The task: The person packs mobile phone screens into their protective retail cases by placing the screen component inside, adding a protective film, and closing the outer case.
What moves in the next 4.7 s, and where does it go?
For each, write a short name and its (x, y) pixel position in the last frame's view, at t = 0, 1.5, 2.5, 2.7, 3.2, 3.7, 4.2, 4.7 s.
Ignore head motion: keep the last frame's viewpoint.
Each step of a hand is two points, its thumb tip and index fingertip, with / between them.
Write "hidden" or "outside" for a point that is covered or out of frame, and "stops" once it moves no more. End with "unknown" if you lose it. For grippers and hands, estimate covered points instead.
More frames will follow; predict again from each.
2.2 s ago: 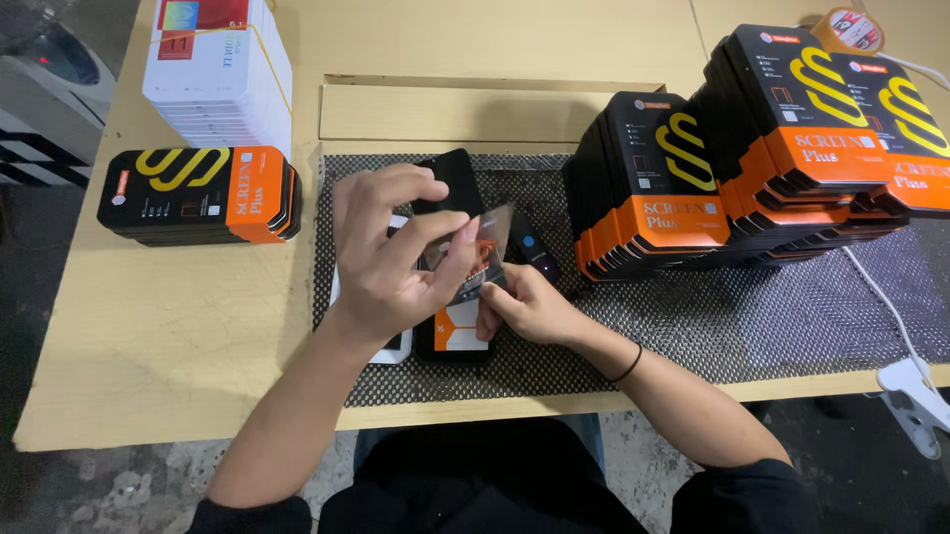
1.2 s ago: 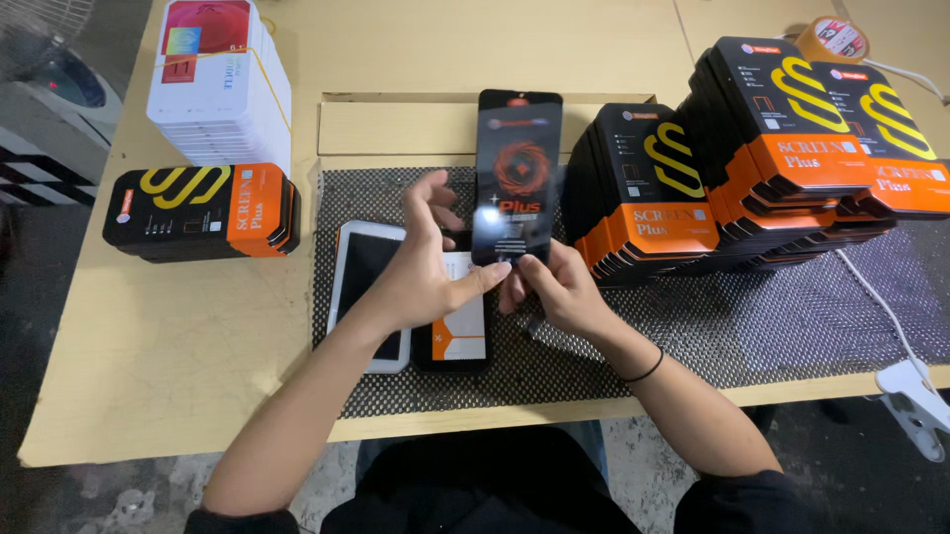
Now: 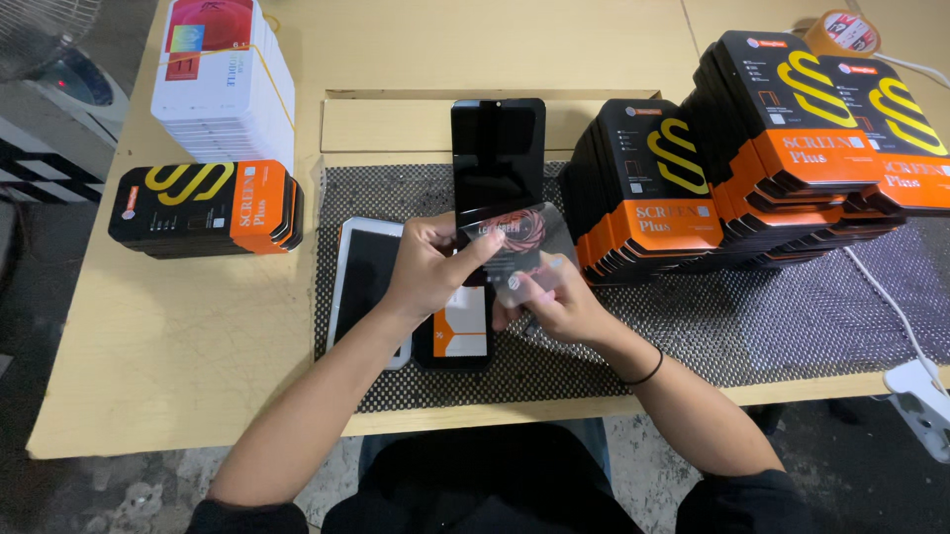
phone LCD screen with orange back: (499, 181) (453, 246) (464, 170) (468, 172) (478, 168) (474, 170) (490, 176) (485, 176)
clear printed protective film: (512, 245) (453, 246) hidden hidden hidden hidden hidden hidden
left hand: (500, 236)/(498, 235) (408, 170)/(410, 225) (436, 192)/(451, 170) (437, 193)/(455, 161) (492, 236)/(445, 152) (484, 229)/(446, 148) (494, 240)/(460, 159) (492, 237)/(457, 163)
right hand: (506, 281)/(500, 301) (470, 315)/(481, 340) (510, 259)/(521, 218) (503, 263)/(494, 238) (499, 276)/(502, 254) (501, 274)/(499, 250) (496, 272)/(502, 230) (503, 267)/(501, 230)

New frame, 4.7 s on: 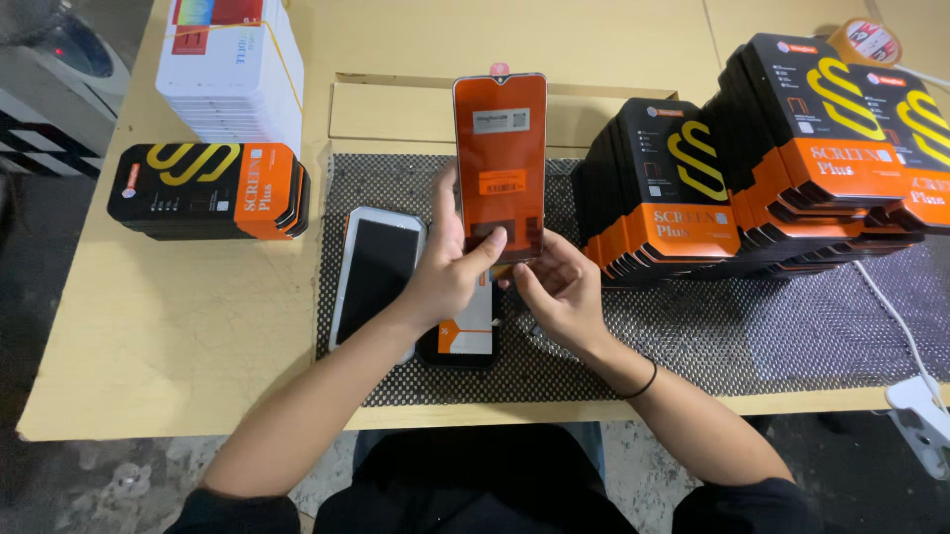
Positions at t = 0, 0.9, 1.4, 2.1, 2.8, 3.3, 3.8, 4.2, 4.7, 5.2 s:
phone LCD screen with orange back: (502, 171) (442, 121) (420, 114) (419, 120) (440, 138) (450, 142) (468, 142) (467, 147) (472, 150) (476, 156)
small black barcode scanner: (549, 271) (549, 271) (549, 271) (549, 271) (513, 250) (515, 257) (554, 282) (569, 318) (565, 319) (540, 251)
left hand: (507, 235)/(475, 157) (453, 185)/(403, 99) (440, 175)/(389, 99) (427, 166)/(392, 106) (446, 177)/(414, 114) (451, 180)/(421, 120) (472, 203)/(439, 129) (473, 199)/(460, 152) (473, 201)/(461, 153) (482, 205)/(473, 159)
right hand: (514, 265)/(514, 227) (475, 307)/(482, 293) (484, 341)/(473, 318) (479, 340)/(463, 321) (527, 277)/(525, 246) (515, 264)/(501, 234) (537, 284)/(551, 267) (562, 329)/(561, 310) (565, 334)/(555, 313) (529, 264)/(539, 252)

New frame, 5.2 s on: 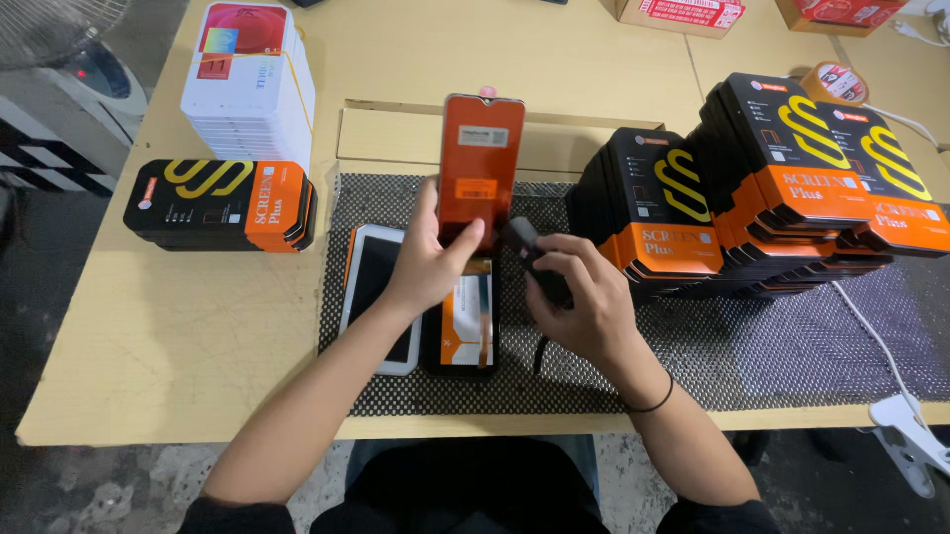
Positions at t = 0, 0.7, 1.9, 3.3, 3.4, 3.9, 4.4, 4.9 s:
phone LCD screen with orange back: (478, 177) (484, 171) (538, 376) (468, 321) hidden hidden hidden hidden
black tin case with yellow logo: (462, 311) (462, 311) (462, 311) (445, 312) (445, 306) (465, 313) (462, 307) (499, 289)
left hand: (484, 221)/(476, 179) (488, 226)/(475, 164) (469, 385)/(528, 353) (437, 209)/(440, 203) (462, 235)/(460, 218) (499, 287)/(485, 244) (492, 265)/(474, 223) (392, 322)/(391, 221)
right hand: (527, 276)/(537, 265) (505, 292)/(530, 223) (635, 394)/(567, 384) (472, 305)/(482, 254) (482, 312)/(484, 264) (502, 290)/(504, 246) (496, 296)/(511, 223) (535, 281)/(549, 212)

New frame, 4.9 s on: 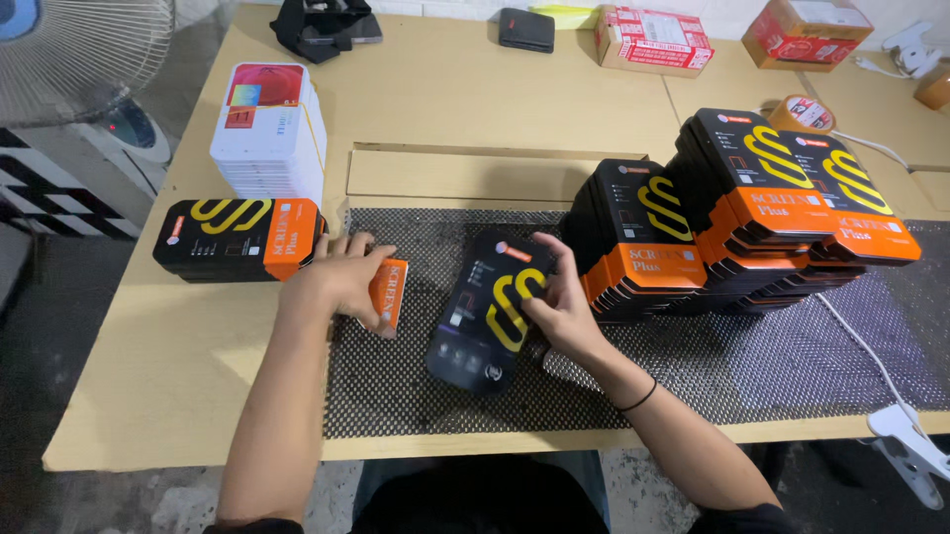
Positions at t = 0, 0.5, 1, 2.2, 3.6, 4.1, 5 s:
black tin case with yellow logo: (493, 309) (565, 230) (576, 237) (562, 237) (410, 260) (232, 227) (226, 230)
orange cardboard sleeve: (386, 292) (404, 280) (447, 245) (457, 254) (440, 311) (283, 232) (277, 228)
left hand: (394, 344)/(393, 251) (421, 335)/(407, 261) (486, 292)/(448, 199) (496, 316)/(467, 188) (340, 209)/(346, 186) (117, 225)/(108, 220) (434, 224)/(430, 214)
right hand: (528, 302)/(539, 238) (585, 263)/(664, 231) (580, 273)/(668, 255) (587, 271)/(675, 232) (526, 296)/(526, 257) (513, 302)/(502, 290) (497, 314)/(493, 301)

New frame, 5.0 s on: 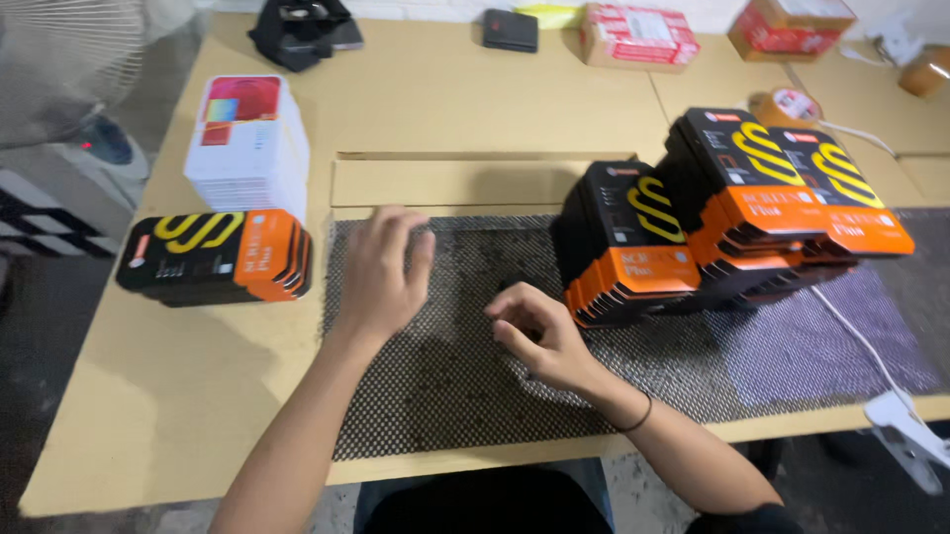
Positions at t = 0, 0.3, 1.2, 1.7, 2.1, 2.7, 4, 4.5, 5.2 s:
black tin case with yellow logo: (641, 223) (641, 223) (643, 224) (546, 244) (470, 289) (523, 261) (466, 334) (461, 348) (456, 349)
orange cardboard sleeve: (653, 268) (653, 268) (690, 266) (628, 291) (478, 347) (463, 338) hidden (383, 274) (383, 274)
left hand: (427, 236)/(423, 226) (515, 307)/(518, 295) (496, 294)/(502, 290) (456, 257)/(484, 248) (415, 235)/(431, 238) (483, 288)/(449, 218) (440, 257)/(431, 227) (509, 304)/(479, 276) (488, 300)/(482, 284)
right hand: (496, 323)/(491, 310) (509, 323)/(493, 305) (617, 264)/(610, 226) (559, 316)/(542, 279) (451, 369)/(457, 315) (537, 292)/(543, 265) (485, 321)/(490, 290) (484, 347)/(493, 342) (479, 348)/(487, 330)

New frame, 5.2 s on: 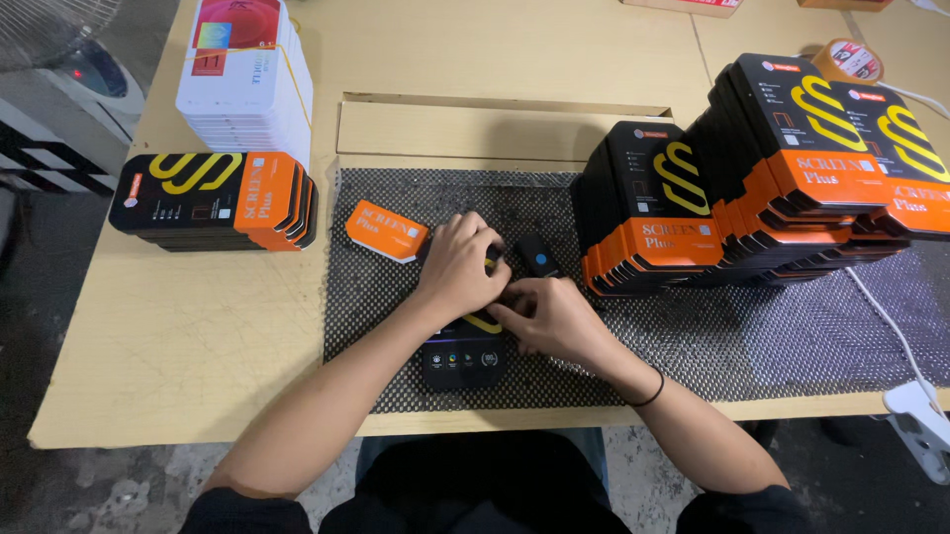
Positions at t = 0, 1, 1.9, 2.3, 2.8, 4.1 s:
black tin case with yellow logo: (466, 311) (466, 314) (459, 316) (453, 315) (449, 315) (459, 332)
phone LCD screen with printed film: hidden hidden (457, 315) (457, 315) (454, 317) (477, 264)
clear printed protective film: hidden hidden (457, 315) (457, 315) (454, 317) (477, 264)
left hand: (502, 263)/(497, 245) (497, 255)/(490, 247) (438, 230)/(443, 235) (449, 266)/(442, 258) (466, 288)/(450, 249) (475, 209)/(482, 201)
right hand: (492, 314)/(500, 295) (485, 345)/(502, 298) (494, 321)/(488, 308) (492, 330)/(487, 304) (490, 331)/(484, 303) (470, 336)/(484, 358)

